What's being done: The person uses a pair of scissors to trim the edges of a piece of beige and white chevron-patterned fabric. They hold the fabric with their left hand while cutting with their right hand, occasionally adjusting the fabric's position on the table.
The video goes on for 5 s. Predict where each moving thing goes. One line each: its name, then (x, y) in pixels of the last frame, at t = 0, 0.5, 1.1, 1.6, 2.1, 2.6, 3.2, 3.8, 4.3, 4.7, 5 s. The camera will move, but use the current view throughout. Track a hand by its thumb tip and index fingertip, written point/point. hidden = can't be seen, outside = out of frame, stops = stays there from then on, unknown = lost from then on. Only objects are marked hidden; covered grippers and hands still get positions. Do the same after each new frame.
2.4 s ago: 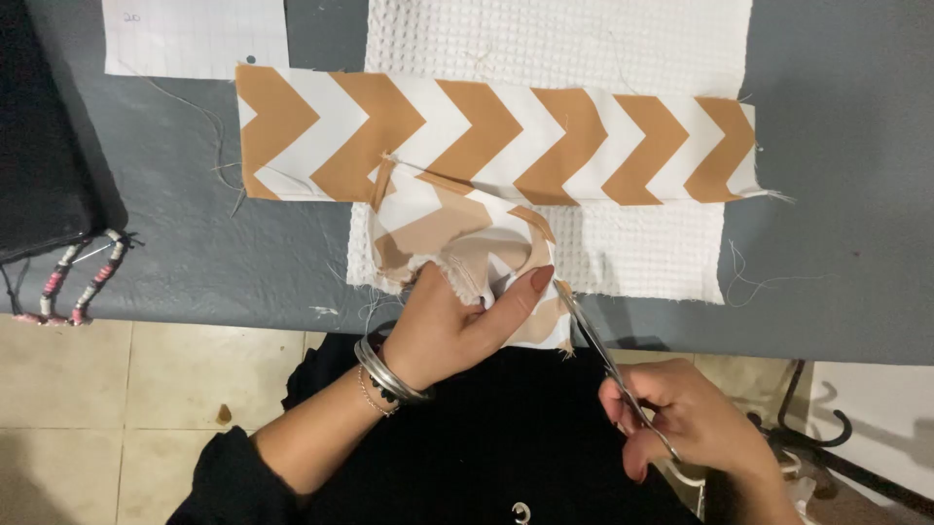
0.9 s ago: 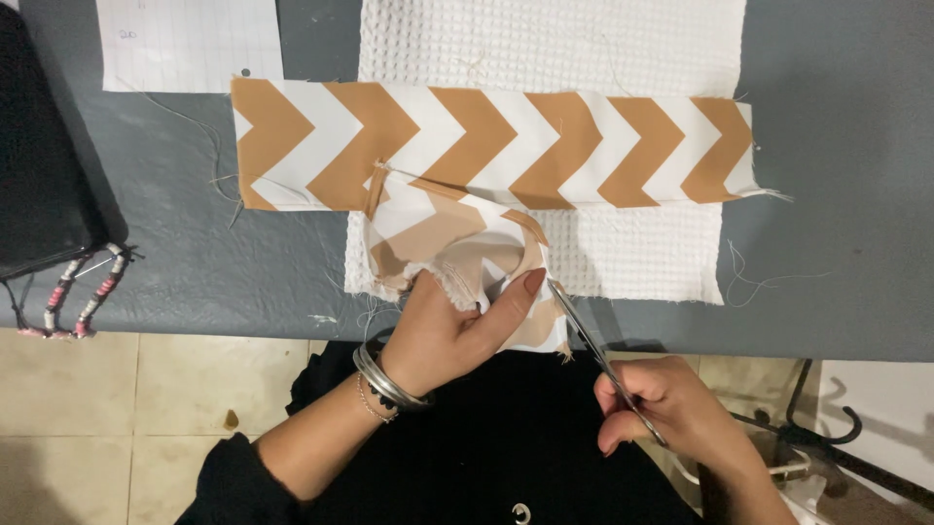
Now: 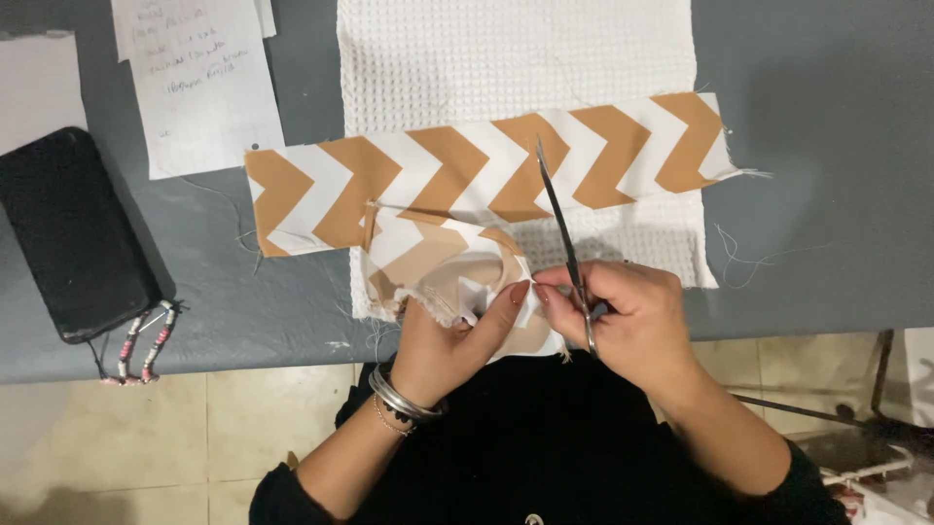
metal scissors: (568, 251) (581, 249) (636, 349) (612, 372) (613, 364) (611, 361) (648, 312) (561, 246) (573, 240) (628, 343) (613, 375)
beige and white chevron fabric piece, pale side out: (460, 277) (466, 279) (459, 276) (436, 280) (433, 283) (435, 282) (440, 281) (466, 279) (461, 271) (453, 274) (436, 282)
left hand: (524, 280)/(514, 284) (532, 293)/(516, 278) (511, 278)/(508, 309) (493, 283)/(507, 305) (491, 287)/(489, 311) (492, 287)/(495, 304) (500, 287)/(495, 312) (528, 293)/(518, 309) (518, 278)/(513, 286) (503, 284)/(504, 291) (495, 289)/(489, 308)
right hand: (539, 291)/(542, 277) (538, 290)/(542, 278) (691, 446)/(616, 400) (652, 470)/(634, 426) (622, 460)/(633, 419) (597, 431)/(629, 407) (592, 389)/(588, 340) (546, 290)/(552, 278) (545, 289)/(550, 279) (666, 451)/(621, 387) (653, 482)/(642, 436)

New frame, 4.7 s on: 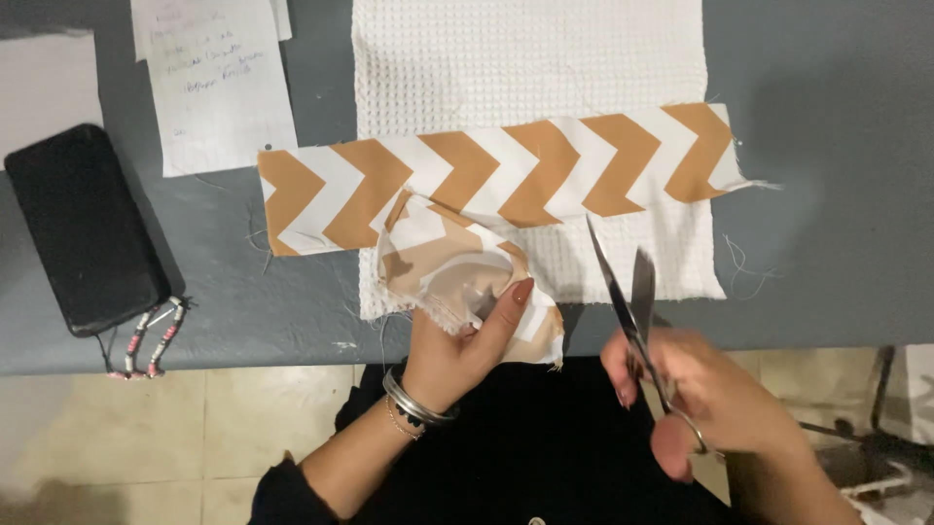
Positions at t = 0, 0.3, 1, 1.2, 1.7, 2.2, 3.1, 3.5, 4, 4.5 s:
metal scissors: (642, 347) (623, 380) (623, 372) (622, 371) (674, 326) (592, 249) (585, 245) (633, 383) (617, 376) (616, 373)
beige and white chevron fabric piece, pale side out: (470, 274) (453, 282) (452, 287) (452, 286) (459, 284) (478, 280) (475, 279) (464, 281) stops
left hand: (520, 286)/(520, 292) (512, 290)/(505, 309) (513, 298)/(513, 308) (512, 297)/(511, 312) (523, 299)/(522, 311) (539, 299)/(526, 311) (536, 292)/(535, 285) (520, 296)/(524, 297) stops
right hand: (683, 455)/(634, 391) (663, 488)/(652, 441) (625, 466)/(644, 432) (619, 453)/(641, 433) (625, 418)/(616, 370) (561, 300)/(569, 288) (558, 293)/(564, 286) (655, 491)/(641, 435) (636, 480)/(638, 439) (617, 467)/(634, 433)

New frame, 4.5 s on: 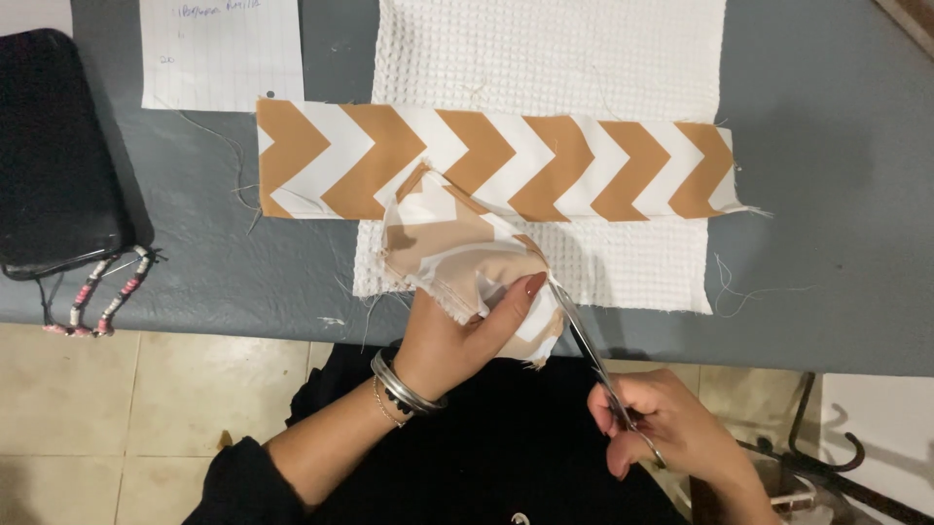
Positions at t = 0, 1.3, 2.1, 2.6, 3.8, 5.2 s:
metal scissors: (601, 373) (606, 243) (595, 241) (617, 386) (600, 370) hidden
beige and white chevron fabric piece, pale side out: (473, 262) (490, 266) (484, 272) (468, 275) (468, 273) (487, 306)
left hand: (535, 283)/(534, 282) (556, 290)/(555, 282) (553, 287)/(543, 308) (537, 298)/(496, 335) (532, 296)/(515, 326) (541, 363)/(563, 286)
right hand: (594, 465)/(614, 433) (568, 293)/(573, 282) (565, 291)/(567, 283) (639, 505)/(619, 442) (581, 442)/(619, 417) (600, 213)/(588, 202)

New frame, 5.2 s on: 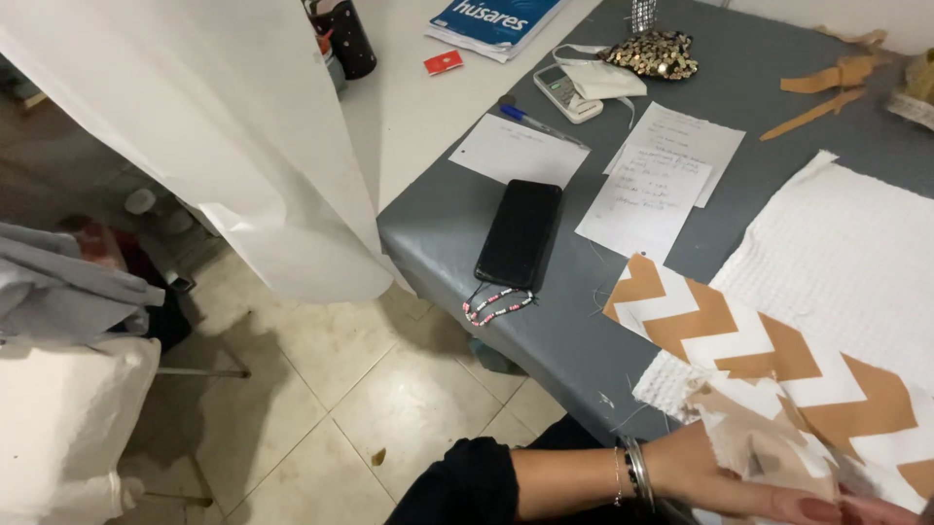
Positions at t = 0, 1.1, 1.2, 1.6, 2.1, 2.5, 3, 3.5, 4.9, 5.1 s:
metal scissors: hidden outside outside outside outside outside (904, 488) (889, 497) outside outside
beige and white chevron fabric piece, pale side out: (766, 445) (756, 432) (756, 432) (759, 433) (757, 433) (773, 440) (787, 461) (806, 459) (768, 440) (767, 440)
left hand: (809, 513)/(852, 476) (807, 468)/(819, 481) (805, 472)/(820, 481) (809, 470)/(824, 486) (810, 471)/(822, 484) (838, 480)/(824, 493) (862, 496)/(835, 504) (884, 485)/(860, 466) (816, 465)/(811, 464) (816, 464)/(807, 466)
right hand: (893, 498)/(878, 476) outside outside outside outside outside (844, 511)/(852, 501) (845, 512)/(856, 508) outside outside

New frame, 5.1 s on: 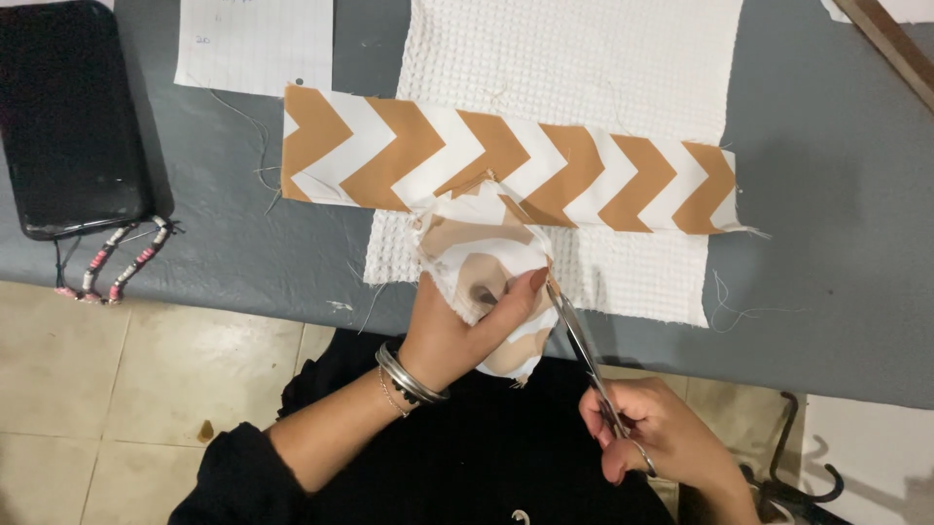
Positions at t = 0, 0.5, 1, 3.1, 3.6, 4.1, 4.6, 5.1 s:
metal scissors: (595, 373) (594, 371) (600, 370) hidden (646, 84) (665, 82) (609, 164) (607, 161)
beige and white chevron fabric piece, pale side out: (492, 274) (490, 276) (488, 277) (504, 213) (531, 197) (527, 199) (505, 179) (505, 182)
left hand: (537, 277)/(532, 280) (536, 280)/(539, 286) (531, 280)/(538, 281) (550, 140)/(521, 135) (584, 133)/(580, 95) (585, 119)/(551, 114) (540, 58)/(528, 36) (545, 40)/(529, 6)
right hand: (590, 477)/(607, 438) (572, 449)/(604, 431) (575, 448)/(603, 437) unknown

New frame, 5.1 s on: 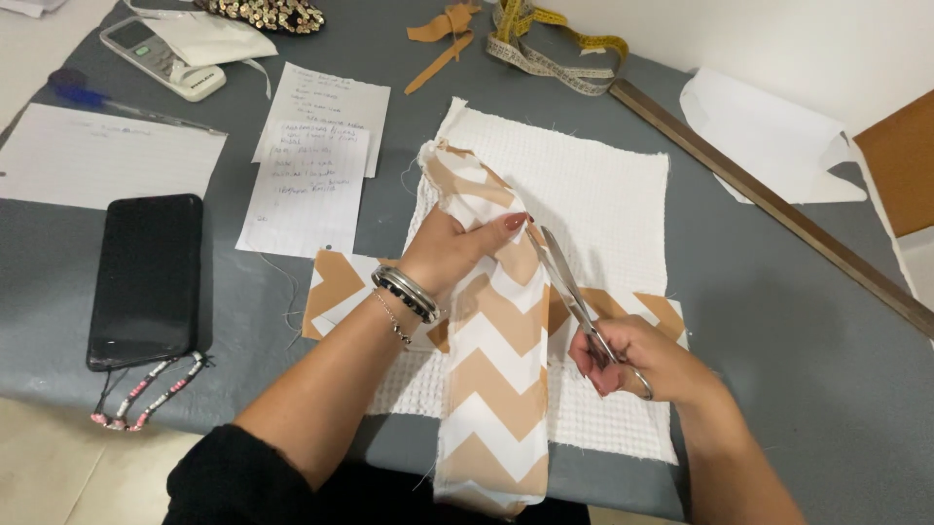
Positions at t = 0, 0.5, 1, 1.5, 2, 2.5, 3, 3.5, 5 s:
metal scissors: (581, 308) (580, 300) (576, 298) (574, 296) (630, 269) (625, 262) (622, 264) (623, 262) (578, 299)
beige and white chevron fabric piece, pale side out: (496, 324) (495, 323) (495, 323) (497, 324) (525, 351) (538, 352) (536, 355) (539, 357) (497, 341)
left hand: (524, 221)/(512, 195) (522, 223)/(512, 195) (516, 224)/(508, 200) (523, 224)/(515, 203) (577, 294)/(562, 279) (585, 291)/(572, 276) (580, 303)/(574, 297) (577, 300)/(568, 297) (517, 227)/(513, 231)
right hand: (605, 388)/(583, 372) (575, 376)/(585, 362) (569, 362)/(580, 355) (568, 363)/(576, 357) (585, 304)/(591, 285) (585, 303)/(589, 292) (580, 303)/(584, 295) (581, 306)/(584, 300) (570, 369)/(586, 361)

